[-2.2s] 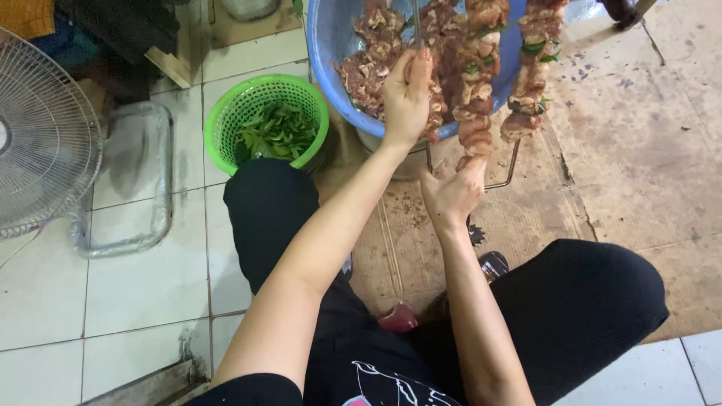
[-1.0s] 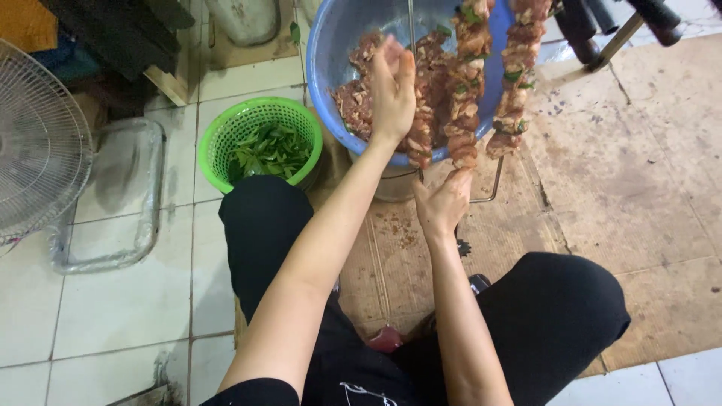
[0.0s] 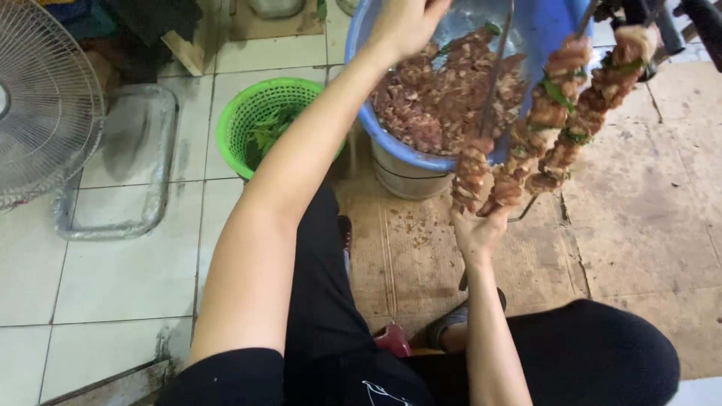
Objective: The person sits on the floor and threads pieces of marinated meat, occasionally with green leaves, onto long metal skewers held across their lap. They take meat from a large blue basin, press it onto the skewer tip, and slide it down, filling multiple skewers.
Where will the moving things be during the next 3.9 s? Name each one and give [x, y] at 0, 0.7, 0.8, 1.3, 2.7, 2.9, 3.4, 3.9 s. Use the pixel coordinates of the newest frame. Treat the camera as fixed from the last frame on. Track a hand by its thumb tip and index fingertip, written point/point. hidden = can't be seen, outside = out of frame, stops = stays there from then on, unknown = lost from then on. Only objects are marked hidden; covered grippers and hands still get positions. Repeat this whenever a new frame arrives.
three-pronged metal skewer with meat: [521, 164] [495, 161] [494, 159] [513, 130] [503, 146] [499, 145] [504, 146] [506, 144]
small fatty piece of meat: hidden hidden hidden [457, 45] [453, 72] [447, 71] [469, 70] [464, 84]
left hand: [437, 12]/[432, 15] [422, 73]/[411, 69] [424, 69]/[415, 67] [454, 33]/[458, 31] [448, 80]/[463, 52] [444, 66]/[455, 64] [462, 58]/[484, 53] [440, 74]/[441, 71]
right hand: [455, 201]/[492, 189] [439, 204]/[484, 202] [436, 209]/[487, 206] [452, 113]/[470, 101] [445, 109]/[445, 119] [445, 109]/[449, 124] [452, 106]/[453, 125] [454, 113]/[459, 131]

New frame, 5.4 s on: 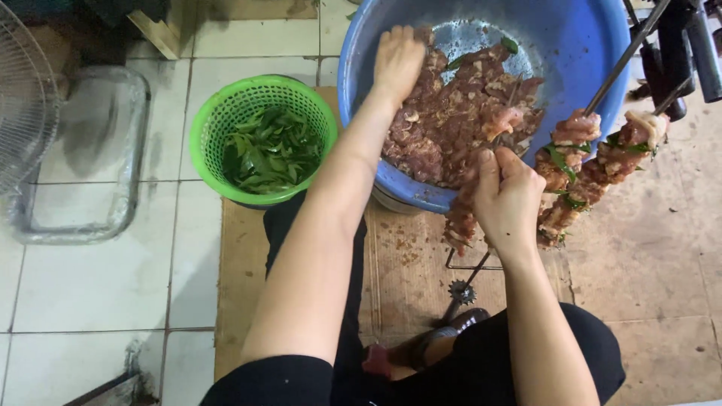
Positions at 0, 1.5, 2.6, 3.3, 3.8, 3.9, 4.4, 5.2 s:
three-pronged metal skewer with meat: [539, 197] [546, 190] [546, 191] [550, 192] [549, 195] [549, 195] [549, 194] [557, 195]
dark red slice of meat: [422, 41] [513, 66] [524, 68] [518, 45] [520, 80] [514, 99] [506, 98] [514, 131]
left hand: [405, 57]/[410, 55] [487, 91]/[508, 64] [509, 64]/[542, 47] [519, 35]/[537, 32] [504, 82]/[527, 70] [502, 94]/[525, 98] [496, 87]/[514, 80] [523, 125]/[529, 107]
right hand: [485, 151]/[485, 171] [492, 149]/[480, 155] [492, 146]/[483, 154] [495, 145]/[486, 157] [492, 143]/[489, 151] [496, 144]/[490, 151] [495, 146]/[495, 160] [502, 149]/[495, 159]

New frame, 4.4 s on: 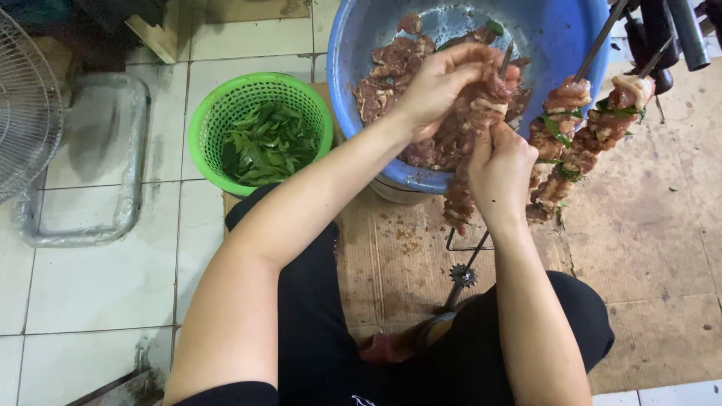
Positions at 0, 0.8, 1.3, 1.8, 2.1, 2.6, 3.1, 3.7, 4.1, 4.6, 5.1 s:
dark red slice of meat: [496, 79] [503, 109] [496, 103] [497, 103] [496, 102] [494, 102] [500, 103] hidden hidden hidden hidden
pale chunk of meat: hidden hidden hidden hidden [424, 60] [447, 24] [492, 46] [500, 101] stops
fat-edged piece of meat: hidden hidden hidden hidden hidden hidden hidden [433, 144] [458, 105] [507, 37] [523, 50]
left hand: [486, 68]/[504, 60] [512, 103]/[517, 85] [402, 68]/[418, 57] [414, 63]/[428, 50] [416, 71]/[420, 62] [446, 36]/[453, 6] [496, 42]/[516, 25] [441, 132]/[451, 128] [457, 105]/[458, 104] [498, 38]/[507, 34] [516, 45]/[537, 26]

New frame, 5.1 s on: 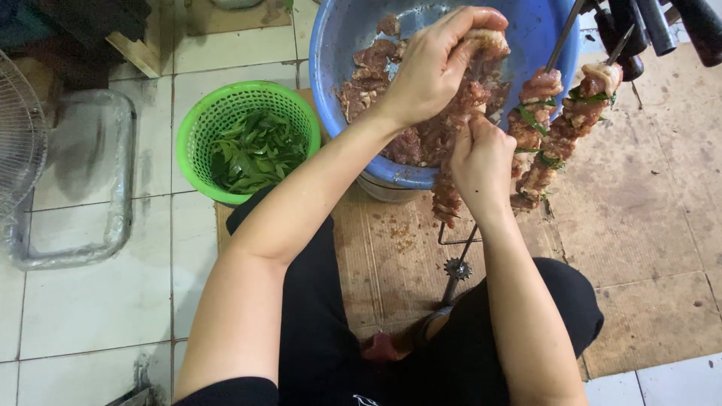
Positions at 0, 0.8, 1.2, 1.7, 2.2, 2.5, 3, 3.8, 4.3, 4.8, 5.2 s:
three-pronged metal skewer with meat: [520, 162] [520, 158] [517, 161] [517, 159] [517, 158] [520, 156] [519, 154] [503, 140] [503, 146] [509, 145] [513, 150]
fat-edged piece of meat: [489, 44] [476, 82] [472, 85] [474, 84] [475, 84] [477, 85] [479, 85] [513, 102] [506, 99] [503, 94] [493, 92]
long slice of marinated meat: hidden [379, 113] [407, 74] [459, 29] [479, 44] [472, 65] [480, 51] [526, 84] [520, 79] [516, 75] [509, 74]
pink piece of marinated meat: hidden hidden hidden hidden hidden hidden hidden hidden hidden [468, 89] [473, 22]
left hand: [481, 40]/[499, 20] [373, 122]/[377, 112] [420, 54]/[430, 47] [459, 16]/[471, 12] [475, 40]/[494, 20] [465, 63]/[485, 31] [477, 26]/[489, 19] [445, 145]/[477, 110] [434, 108]/[434, 108] [465, 91]/[463, 93] [474, 21]/[475, 19]
right hand: [465, 120]/[467, 137] [464, 121]/[460, 133] [461, 124]/[461, 138] [463, 120]/[466, 140] [462, 122]/[467, 139] [464, 122]/[465, 136] [465, 125]/[468, 137] [492, 128]/[483, 142] [488, 126]/[481, 141] [488, 117]/[483, 138] [485, 123]/[480, 141]

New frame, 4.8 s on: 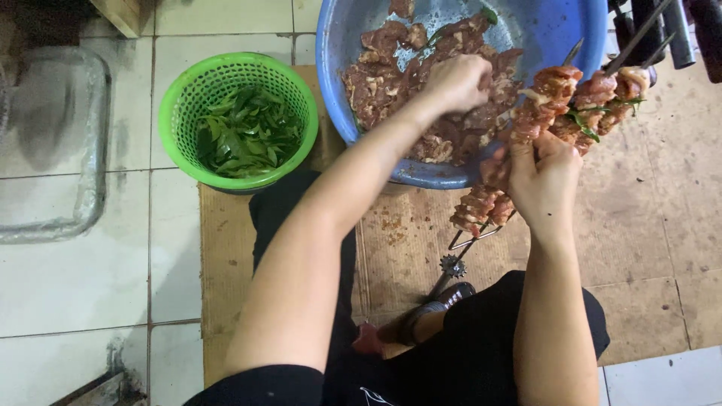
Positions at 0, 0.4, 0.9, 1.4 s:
fat-edged piece of meat: [538, 101] [527, 99] [533, 99] [522, 99]
long slice of marinated meat: [556, 82] [548, 81] [554, 80] [538, 79]
pink piece of marinated meat: [483, 86] [512, 16] [505, 66] [493, 63]
left hand: [479, 87]/[478, 89] [514, 14]/[514, 12] [483, 82]/[505, 78] [497, 69]/[493, 70]

